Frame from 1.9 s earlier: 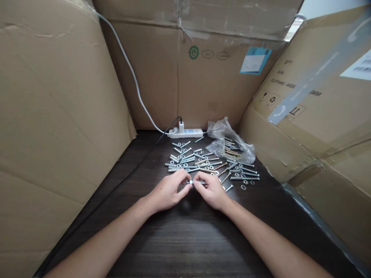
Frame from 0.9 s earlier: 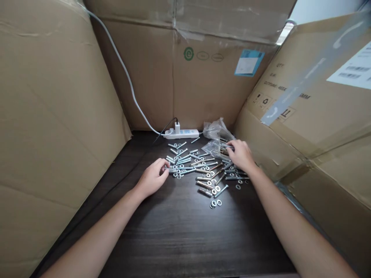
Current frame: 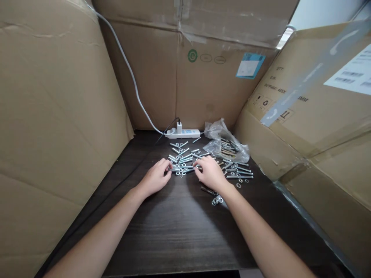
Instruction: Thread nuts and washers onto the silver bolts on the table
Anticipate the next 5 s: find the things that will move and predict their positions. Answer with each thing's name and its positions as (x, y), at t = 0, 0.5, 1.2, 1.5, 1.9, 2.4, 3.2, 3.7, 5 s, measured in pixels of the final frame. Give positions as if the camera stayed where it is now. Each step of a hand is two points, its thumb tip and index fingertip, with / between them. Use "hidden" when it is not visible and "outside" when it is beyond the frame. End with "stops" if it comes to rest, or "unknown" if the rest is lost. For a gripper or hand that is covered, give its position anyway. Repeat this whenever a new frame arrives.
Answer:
silver bolt: (183, 170) (182, 172) (184, 169) (185, 170) (187, 174) (186, 176) (188, 174) (189, 179) (191, 176)
left hand: (170, 172)/(172, 172) (169, 174)/(171, 173) (174, 173)/(176, 170) (177, 174)/(179, 173) (181, 177)/(182, 176) (183, 178)/(185, 177) (184, 176)/(186, 176) (175, 177)/(179, 177) (178, 182)/(183, 179)
right hand: (197, 167)/(195, 168) (193, 173)/(192, 173) (196, 172)/(194, 171) (195, 173)/(192, 172) (193, 177)/(190, 174) (189, 179)/(184, 176) (190, 178)/(188, 175) (189, 181)/(184, 176) (192, 178)/(191, 178)

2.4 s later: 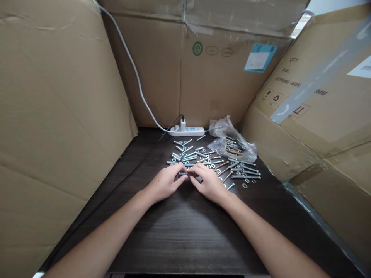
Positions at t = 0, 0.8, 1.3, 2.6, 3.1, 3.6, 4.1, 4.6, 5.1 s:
silver bolt: (189, 174) (191, 172) (192, 177) (194, 174) (195, 173) (196, 173) (195, 174) (195, 174) (197, 172)
flat silver washer: hidden hidden hidden (185, 177) (184, 177) (186, 172) (186, 171) (190, 174) (192, 171)
left hand: (186, 176)/(188, 175) (187, 174)/(189, 174) (178, 175)/(181, 175) (181, 180)/(186, 177) (186, 181)/(186, 177) (187, 173)/(186, 176) (186, 170)/(185, 172) (187, 176)/(191, 175) (183, 176)/(188, 173)
right hand: (192, 177)/(187, 174) (193, 176)/(191, 173) (192, 179)/(187, 174) (195, 176)/(194, 177) (195, 175)/(195, 177) (195, 176)/(197, 179) (192, 177)/(196, 183) (192, 177)/(190, 176) (193, 174)/(190, 171)

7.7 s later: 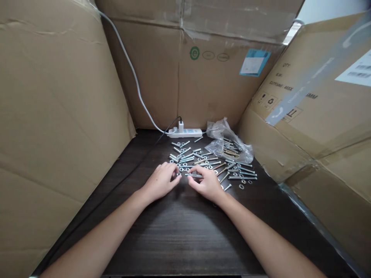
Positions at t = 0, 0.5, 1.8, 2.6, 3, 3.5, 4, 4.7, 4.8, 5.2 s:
silver hex nut: (179, 175) (186, 176) stops
left hand: (180, 176)/(178, 176) (186, 176)/(184, 179) (186, 181)/(188, 176) (185, 177)/(187, 177) (185, 181)/(189, 175) (186, 180)/(188, 176) (186, 178)/(186, 180) (186, 180)/(187, 179) (186, 181)/(188, 178) (187, 178)/(186, 181)

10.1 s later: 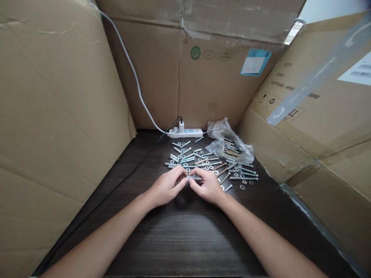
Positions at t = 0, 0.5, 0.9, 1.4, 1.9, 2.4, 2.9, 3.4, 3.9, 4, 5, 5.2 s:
silver bolt: (194, 178) (194, 178) (194, 179) (194, 179) (194, 179) (194, 179) (194, 179) (204, 163) (234, 151) (234, 152) hidden hidden
silver hex nut: (188, 178) (187, 178) (187, 178) (187, 178) (188, 179) (188, 179) (187, 179) (200, 161) hidden hidden hidden hidden
left hand: (188, 180)/(187, 180) (187, 180)/(186, 181) (187, 182)/(187, 180) (188, 181)/(186, 181) (187, 180)/(187, 181) (186, 183)/(188, 180) (185, 183)/(188, 181) (177, 172)/(180, 170) (167, 168)/(170, 167) (167, 168)/(170, 168) (170, 171)/(171, 170) (170, 168)/(172, 167)
right hand: (190, 181)/(188, 179) (190, 182)/(188, 179) (189, 182)/(187, 179) (190, 182)/(189, 179) (190, 182)/(189, 180) (190, 181)/(188, 179) (190, 181)/(189, 181) (205, 166)/(203, 164) (234, 152)/(232, 149) (234, 152)/(231, 150) (193, 170)/(192, 170) (197, 167)/(196, 167)

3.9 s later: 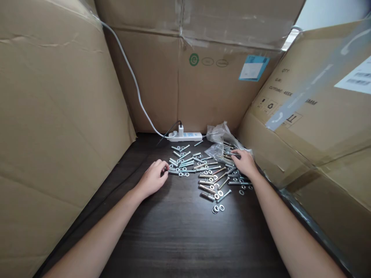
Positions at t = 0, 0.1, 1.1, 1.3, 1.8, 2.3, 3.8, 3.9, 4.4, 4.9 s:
silver bolt: (177, 172) (177, 172) (180, 174) (182, 169) (183, 170) (186, 172) (183, 177) (184, 176) (185, 178) (194, 178)
left hand: (167, 172)/(169, 172) (166, 173)/(169, 172) (169, 176)/(170, 175) (169, 173)/(171, 172) (172, 173)/(174, 172) (175, 177)/(178, 175) (181, 180)/(184, 178) (180, 179)/(182, 178) (182, 181)/(184, 180) (178, 185)/(181, 183)
right hand: (233, 156)/(231, 153) (234, 156)/(231, 154) (192, 175)/(192, 175) (196, 172)/(195, 172) (197, 171)/(195, 170) (196, 172)/(193, 169) (188, 181)/(185, 177) (189, 179)/(186, 176) (189, 180)/(186, 180) (192, 179)/(196, 183)

